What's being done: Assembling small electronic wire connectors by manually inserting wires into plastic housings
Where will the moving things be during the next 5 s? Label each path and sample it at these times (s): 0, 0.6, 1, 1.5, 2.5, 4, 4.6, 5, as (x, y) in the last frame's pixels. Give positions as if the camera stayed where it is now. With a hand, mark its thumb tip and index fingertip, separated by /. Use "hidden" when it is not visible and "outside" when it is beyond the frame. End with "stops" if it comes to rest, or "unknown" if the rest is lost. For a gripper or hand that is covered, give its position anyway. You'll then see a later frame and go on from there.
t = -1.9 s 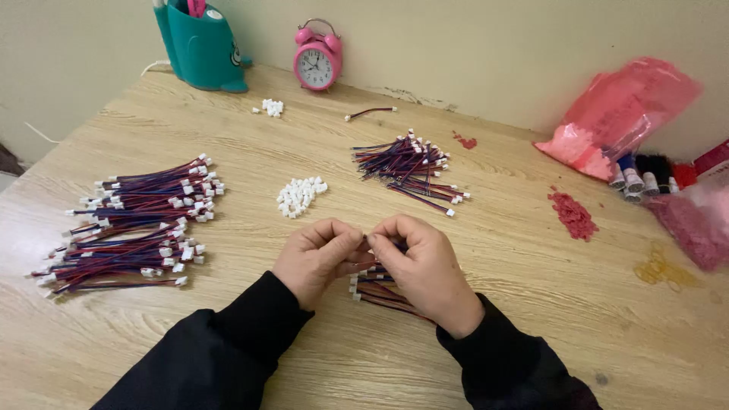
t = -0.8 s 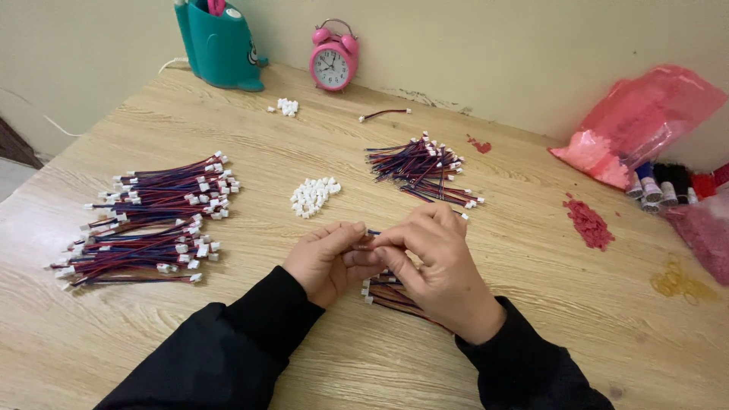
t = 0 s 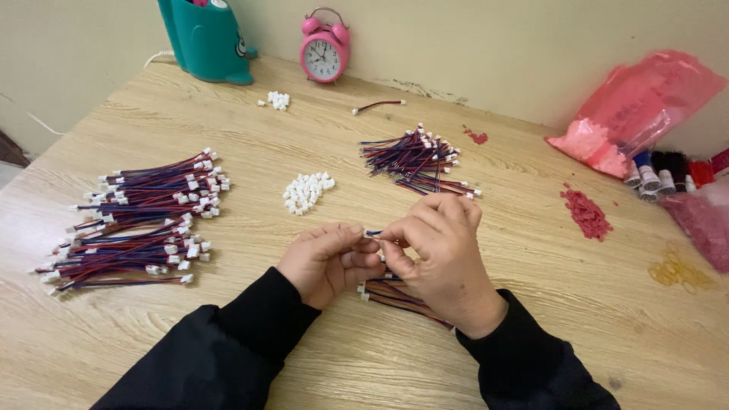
red and blue wire with white connectors: (378, 235) (377, 239) (406, 243) (425, 254) (407, 276) stops
red and blue wire with white connector: (415, 190) (415, 190) (415, 190) (432, 196) (464, 224) (411, 229) (411, 226) (415, 224)
left hand: (360, 230)/(368, 241) (368, 232)/(367, 242) (373, 239)/(371, 251) (422, 302)/(424, 261) (424, 220)/(429, 223) (393, 230)/(393, 226) (391, 222)/(391, 223) (396, 219)/(396, 221)
right hand: (385, 237)/(386, 241) (381, 235)/(383, 242) (418, 213)/(419, 211) (449, 215)/(456, 212) (435, 230)/(432, 203) (415, 231)/(412, 242) (415, 226)/(411, 239) (415, 223)/(408, 222)

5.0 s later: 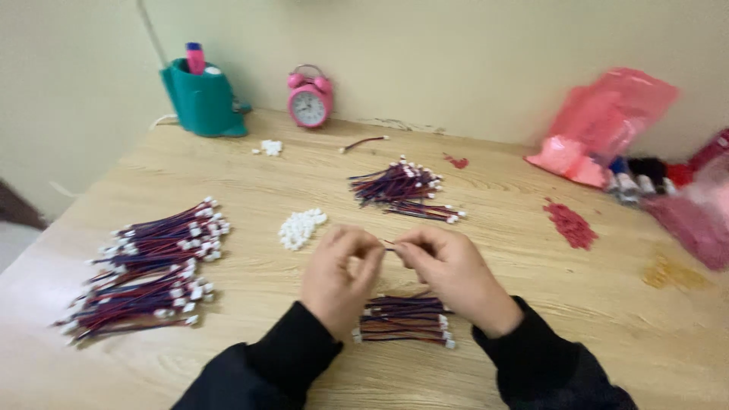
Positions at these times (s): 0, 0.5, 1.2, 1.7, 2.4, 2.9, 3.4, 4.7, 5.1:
red and blue wire with white connector: (391, 247) (387, 261) (397, 262) (395, 262) (392, 263) (391, 266) (388, 273) stops
small white plastic connector housing: hidden hidden hidden hidden (342, 269) (355, 264) (370, 259) (377, 268) (377, 269)
left hand: (379, 245)/(379, 246) (381, 257)/(378, 263) (321, 228)/(322, 208) (319, 244)/(325, 228) (336, 264)/(345, 249) (351, 260)/(351, 257) (366, 261)/(371, 250) (370, 268)/(376, 260) (370, 269)/(375, 261)
right hand: (397, 247)/(391, 247) (390, 260)/(389, 266) (395, 254)/(393, 262) (395, 257)/(395, 262) (396, 260)/(394, 265) (393, 261)/(393, 266) (390, 267)/(392, 273) stops

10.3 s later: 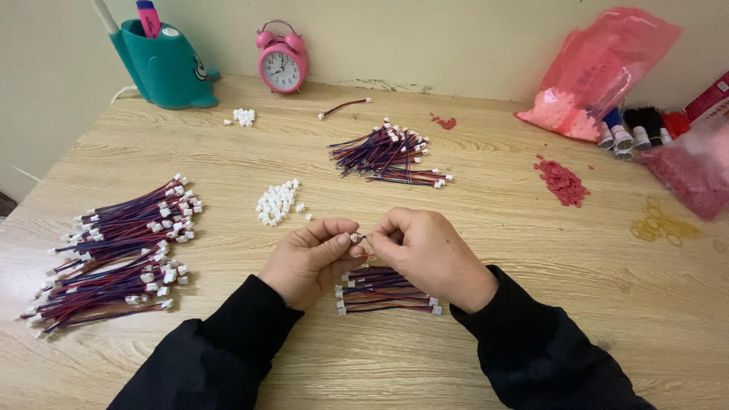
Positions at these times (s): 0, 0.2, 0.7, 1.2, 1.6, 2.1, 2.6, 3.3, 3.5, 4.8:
left hand: (349, 238)/(357, 229) (351, 237)/(356, 225) (352, 238)/(353, 224) (348, 238)/(351, 225) (350, 238)/(353, 225) (355, 241)/(354, 227) (357, 247)/(356, 228) (345, 235)/(346, 217) (345, 235)/(345, 217) (346, 236)/(346, 223)
right hand: (372, 236)/(376, 244) (370, 238)/(375, 246) (372, 237)/(379, 247) (372, 240)/(378, 247) (373, 241)/(379, 247) (370, 241)/(377, 250) (368, 245)/(370, 251) (362, 243)/(359, 246) (358, 247)/(359, 254) (364, 235)/(372, 243)

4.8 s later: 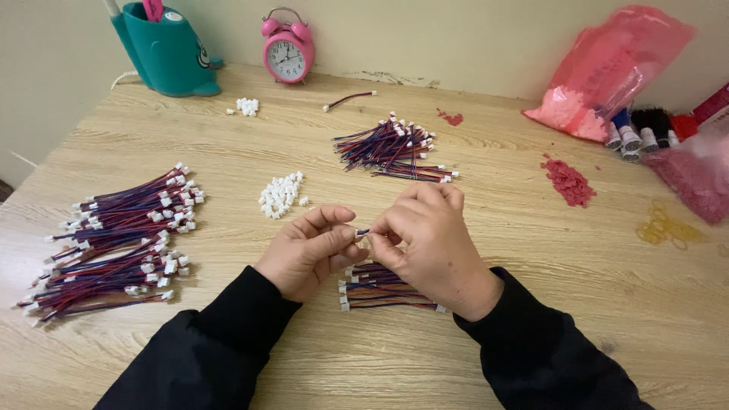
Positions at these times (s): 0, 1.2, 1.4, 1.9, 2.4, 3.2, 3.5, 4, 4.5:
red and blue wire with white connector: (368, 233) (366, 233) (364, 232) (380, 221) (366, 241) (395, 260) stops
red and blue wire with white connector: hidden hidden hidden hidden hidden (414, 141) (418, 125) (331, 211) (358, 234)
left hand: (351, 231)/(352, 217) (351, 229)/(350, 217) (350, 229)/(349, 215) (350, 226)/(347, 210) (351, 244)/(352, 227) (364, 249)/(369, 248) (367, 244)/(370, 240) (330, 201)/(336, 192) (361, 233)/(356, 260)
right hand: (371, 230)/(379, 239) (368, 226)/(376, 240) (367, 228)/(373, 240) (373, 225)/(372, 219) (368, 239)/(379, 248) (411, 142)/(425, 160) (413, 137)/(430, 154) (336, 238)/(350, 247) (354, 219)/(357, 223)

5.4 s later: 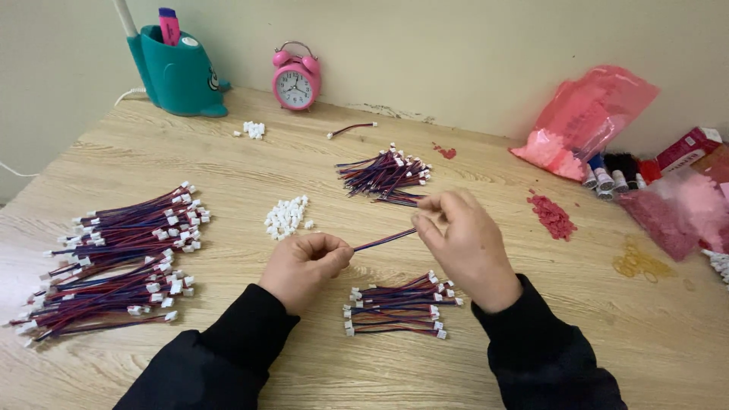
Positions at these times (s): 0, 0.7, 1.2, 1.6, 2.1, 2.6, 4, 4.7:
red and blue wire with white connector: (384, 240) (378, 243) (365, 245) (364, 249) (370, 245) (377, 239) (377, 251) (381, 256)
left hand: (350, 255)/(350, 256) (350, 247)/(353, 240) (349, 244)/(353, 246) (354, 245)/(355, 248) (310, 190)/(295, 177) (305, 221)/(308, 207) (352, 243)/(356, 234) (357, 253)/(362, 242)
right hand: (420, 217)/(422, 206) (386, 243)/(384, 249) (376, 241)/(368, 247) (373, 248)/(368, 256) (375, 244)/(378, 252) (385, 237)/(381, 242) (382, 252)/(385, 258) (382, 251)/(385, 257)

